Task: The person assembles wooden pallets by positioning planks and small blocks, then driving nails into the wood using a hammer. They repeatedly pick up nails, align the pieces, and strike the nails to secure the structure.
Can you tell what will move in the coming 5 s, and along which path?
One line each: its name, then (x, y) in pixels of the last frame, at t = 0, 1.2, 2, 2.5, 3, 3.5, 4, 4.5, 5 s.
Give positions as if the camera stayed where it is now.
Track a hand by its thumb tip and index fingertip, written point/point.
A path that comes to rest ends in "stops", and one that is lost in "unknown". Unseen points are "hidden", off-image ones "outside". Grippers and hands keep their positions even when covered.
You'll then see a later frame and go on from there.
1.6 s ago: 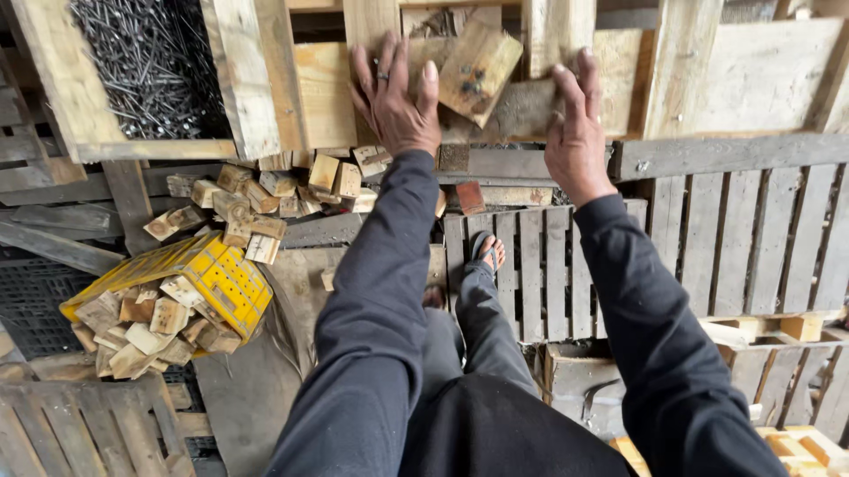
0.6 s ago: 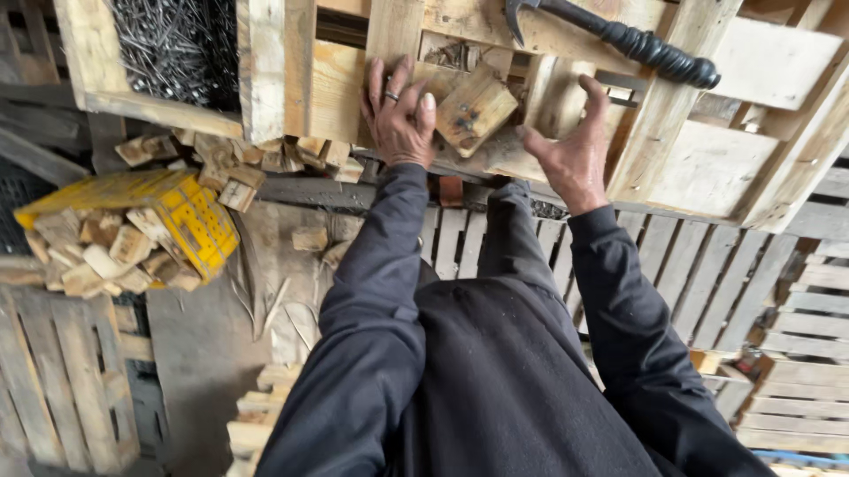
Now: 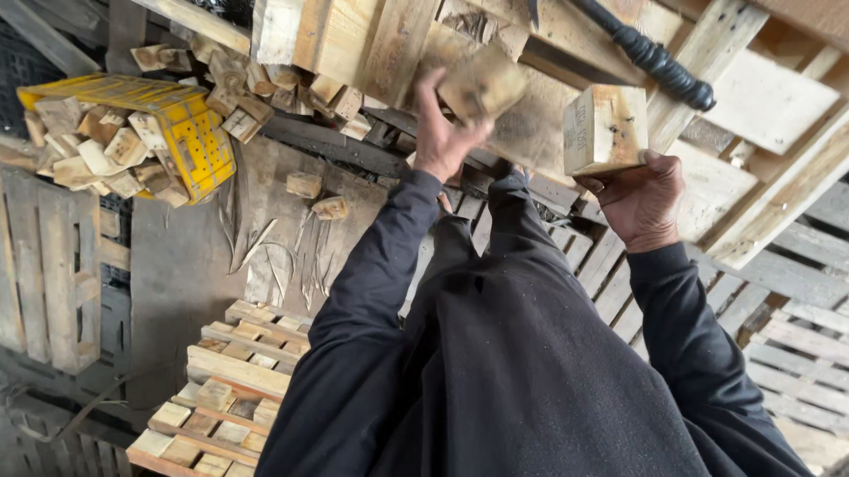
claw hammer with black grip: (621, 36) (603, 4) (679, 208) (705, 283) (656, 106) (577, 162) (630, 95) (690, 48) (625, 55)
pale wooden block with printed stamp: (606, 129) (466, 100) (508, 89) (518, 80) (521, 80) (516, 83) (467, 17) (400, 55) (426, 135)
left hand: (488, 121)/(442, 69) (502, 138)/(422, 104) (512, 134)/(469, 74) (522, 120)/(470, 57) (520, 121)/(475, 65) (518, 127)/(478, 70) (424, 24)/(455, 31) (426, 93)/(371, 82) (453, 163)/(408, 151)
right hand: (652, 158)/(612, 127) (621, 51)/(652, 17) (654, 268)/(626, 252) (715, 302)/(671, 267) (617, 218)/(616, 208) (585, 202)/(583, 211) (631, 153)/(626, 175) (673, 113)/(709, 82) (509, 130)/(489, 70)

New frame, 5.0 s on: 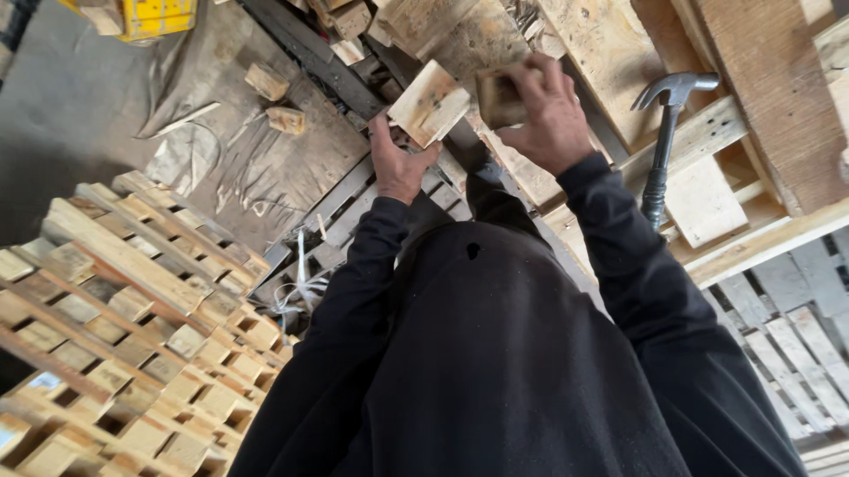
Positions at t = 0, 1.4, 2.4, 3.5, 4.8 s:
claw hammer with black grip: (666, 139) (666, 139) (585, 193) (589, 163) (757, 54)
wooden block with dark nail stains: (504, 95) (492, 49) (524, 82) (532, 65) (539, 53)
pale wooden block with printed stamp: (428, 103) (508, 94) hidden hidden hidden
left hand: (441, 142)/(405, 110) (496, 73)/(465, 0) (525, 123)/(489, 48) (536, 117)/(512, 33) (534, 101)/(515, 13)
right hand: (503, 136)/(512, 73) (580, 137)/(639, 87) (548, 253)/(544, 247) (581, 224)/(589, 220) (721, 190)/(703, 177)

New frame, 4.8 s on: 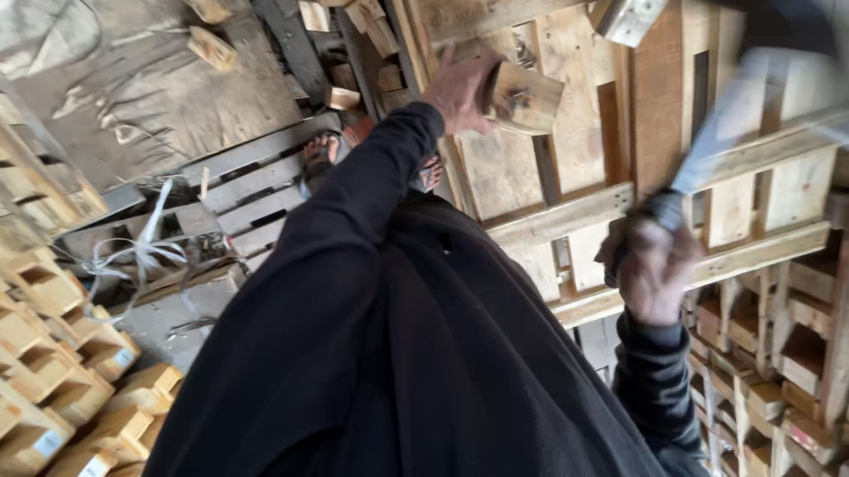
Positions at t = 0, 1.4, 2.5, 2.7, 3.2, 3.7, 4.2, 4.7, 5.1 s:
claw hammer with black grip: (716, 133) (569, 161) (570, 154) (787, 263) (706, 144) (592, 193) (589, 233) (522, 247) (661, 407)
wooden block with dark nail stains: (524, 98) (520, 99) (521, 105) (526, 105) (529, 108) (528, 109) (521, 96) (515, 142) (520, 141)
left hand: (498, 137)/(509, 62) (499, 135)/(506, 63) (502, 141)/(505, 74) (499, 143)/(507, 79) (508, 136)/(512, 76) (505, 135)/(507, 80) (519, 104)/(500, 85) (476, 103)/(466, 146) (498, 179)/(497, 104)
right hand: (642, 229)/(624, 222) (578, 219)/(573, 221) (567, 219)/(569, 226) (682, 281)/(659, 258) (621, 238)/(615, 227) (566, 240)/(568, 238) (542, 279)/(532, 276) (494, 276)/(481, 287) (659, 441)/(657, 379)

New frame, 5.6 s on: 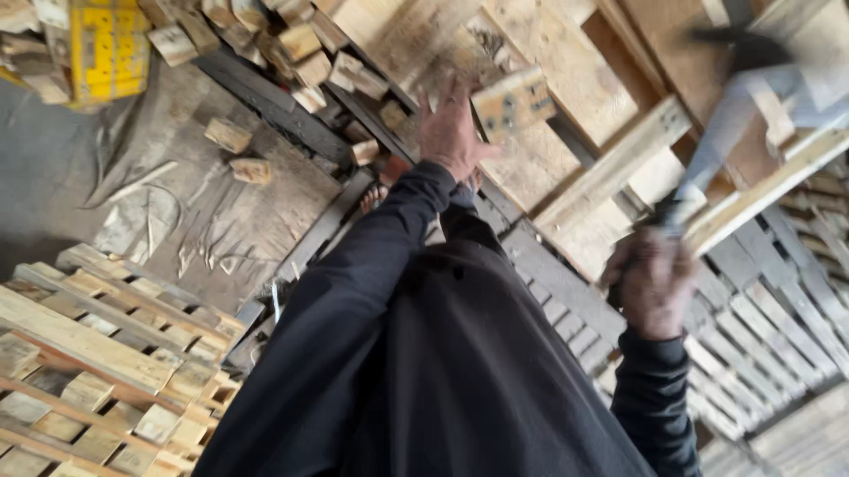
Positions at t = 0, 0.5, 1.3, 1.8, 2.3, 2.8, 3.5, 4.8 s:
claw hammer with black grip: (716, 139) (700, 132) (713, 289) (777, 370) (786, 321) (806, 332) (639, 139) (585, 173)
wooden block with dark nail stains: (512, 103) (520, 105) (527, 90) (530, 89) (535, 89) (536, 92) (492, 53) (604, 65)
left hand: (508, 151)/(469, 71) (513, 150)/(471, 77) (519, 141)/(480, 75) (522, 138)/(485, 76) (519, 134)/(482, 74) (525, 137)/(484, 75) (494, 80)/(453, 52) unknown
right hand: (642, 246)/(632, 237) (642, 237)/(625, 232) (609, 273)/(611, 256) (647, 320)/(635, 286) (632, 300)/(627, 266) (670, 319)/(663, 279) (608, 216)/(598, 222) (567, 222)/(587, 229)

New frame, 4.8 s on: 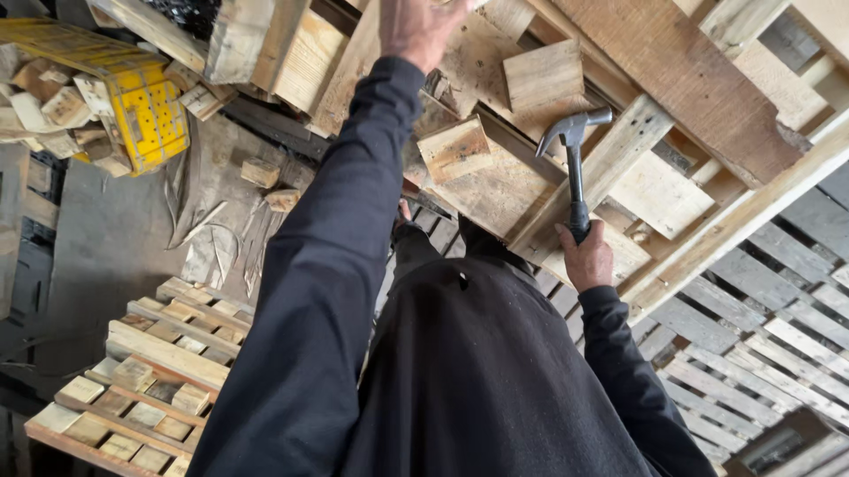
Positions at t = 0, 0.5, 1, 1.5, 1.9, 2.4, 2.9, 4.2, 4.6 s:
claw hammer with black grip: (574, 172) (572, 169) (580, 163) (553, 235) (626, 353) (525, 234) (566, 255) (525, 223) (564, 246)
wooden block with whitish end: hidden (462, 55) (368, 136) (460, 147) (484, 133) (501, 138) (499, 138) (496, 143) (499, 129)
right hand: (559, 227)/(584, 231) (558, 224)/(583, 229) (559, 219)/(584, 227) (512, 303)/(518, 281) (568, 389)/(556, 334) (524, 289)/(525, 284) (547, 296)/(533, 278) (522, 277)/(517, 278) (522, 293)/(526, 282)

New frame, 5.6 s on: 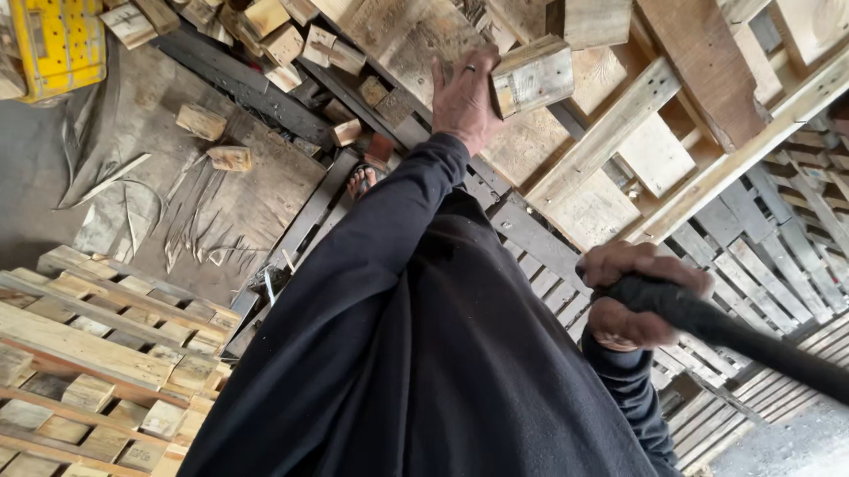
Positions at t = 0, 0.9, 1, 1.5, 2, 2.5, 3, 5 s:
claw hammer with black grip: (756, 344) (617, 166) (563, 165) (577, 151) (583, 154) (560, 159) (574, 156) (599, 158)
wooden block with whitish end: (532, 76) (493, 30) (480, 71) (490, 74) (490, 74) (511, 77) (516, 81) (527, 79)
left hand: (522, 124)/(492, 57) (461, 23)/(468, 37) (438, 52)/(469, 89) (430, 50)/(482, 116) (499, 129)/(447, 58) (506, 129)/(478, 54) (508, 131)/(478, 56) (514, 128)/(496, 59)
right hand: (643, 318)/(634, 266) (577, 218)/(566, 219) (545, 206)/(539, 211) (560, 193)/(531, 211) (559, 209)/(540, 220) (574, 209)/(565, 217) (571, 210)/(561, 219) (589, 217)/(584, 214)

